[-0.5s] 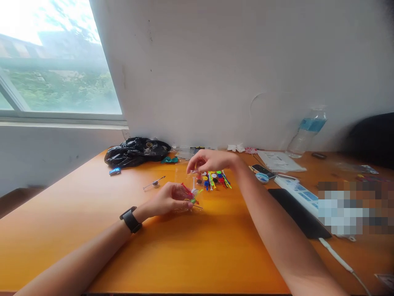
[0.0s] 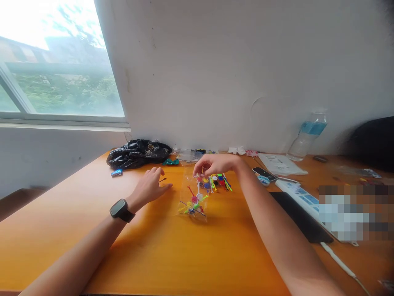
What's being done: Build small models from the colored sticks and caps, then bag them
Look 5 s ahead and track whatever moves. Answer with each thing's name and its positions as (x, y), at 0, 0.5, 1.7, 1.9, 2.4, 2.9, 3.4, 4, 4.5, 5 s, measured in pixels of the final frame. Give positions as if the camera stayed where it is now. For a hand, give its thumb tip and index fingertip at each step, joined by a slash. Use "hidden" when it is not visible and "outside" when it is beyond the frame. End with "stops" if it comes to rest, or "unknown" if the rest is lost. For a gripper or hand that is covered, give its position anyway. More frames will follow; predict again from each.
clear plastic bag of colored stick models: (194, 198) (193, 196) (182, 202) (182, 203) (182, 203) (181, 201) (182, 199) (183, 197) (184, 197) (199, 226)
black stick model with blue cap: (159, 183) (168, 173) (177, 172) (179, 174) (181, 174) (187, 165) (181, 177) (175, 196) (174, 201) (189, 227)
left hand: (170, 183)/(164, 180) (174, 176)/(171, 177) (180, 178)/(177, 171) (179, 179)/(179, 175) (178, 180)/(178, 175) (175, 178)/(175, 183) (174, 179)/(176, 183) (175, 178)/(176, 182) (189, 187)/(189, 182) (201, 198)/(202, 205)
right hand: (205, 178)/(195, 179) (198, 177)/(192, 176) (184, 168)/(189, 176) (184, 169)/(189, 176) (187, 167)/(190, 176) (192, 157)/(195, 164) (182, 169)/(188, 173) (184, 181)/(184, 180) (193, 182)/(194, 183) (206, 197)/(206, 191)

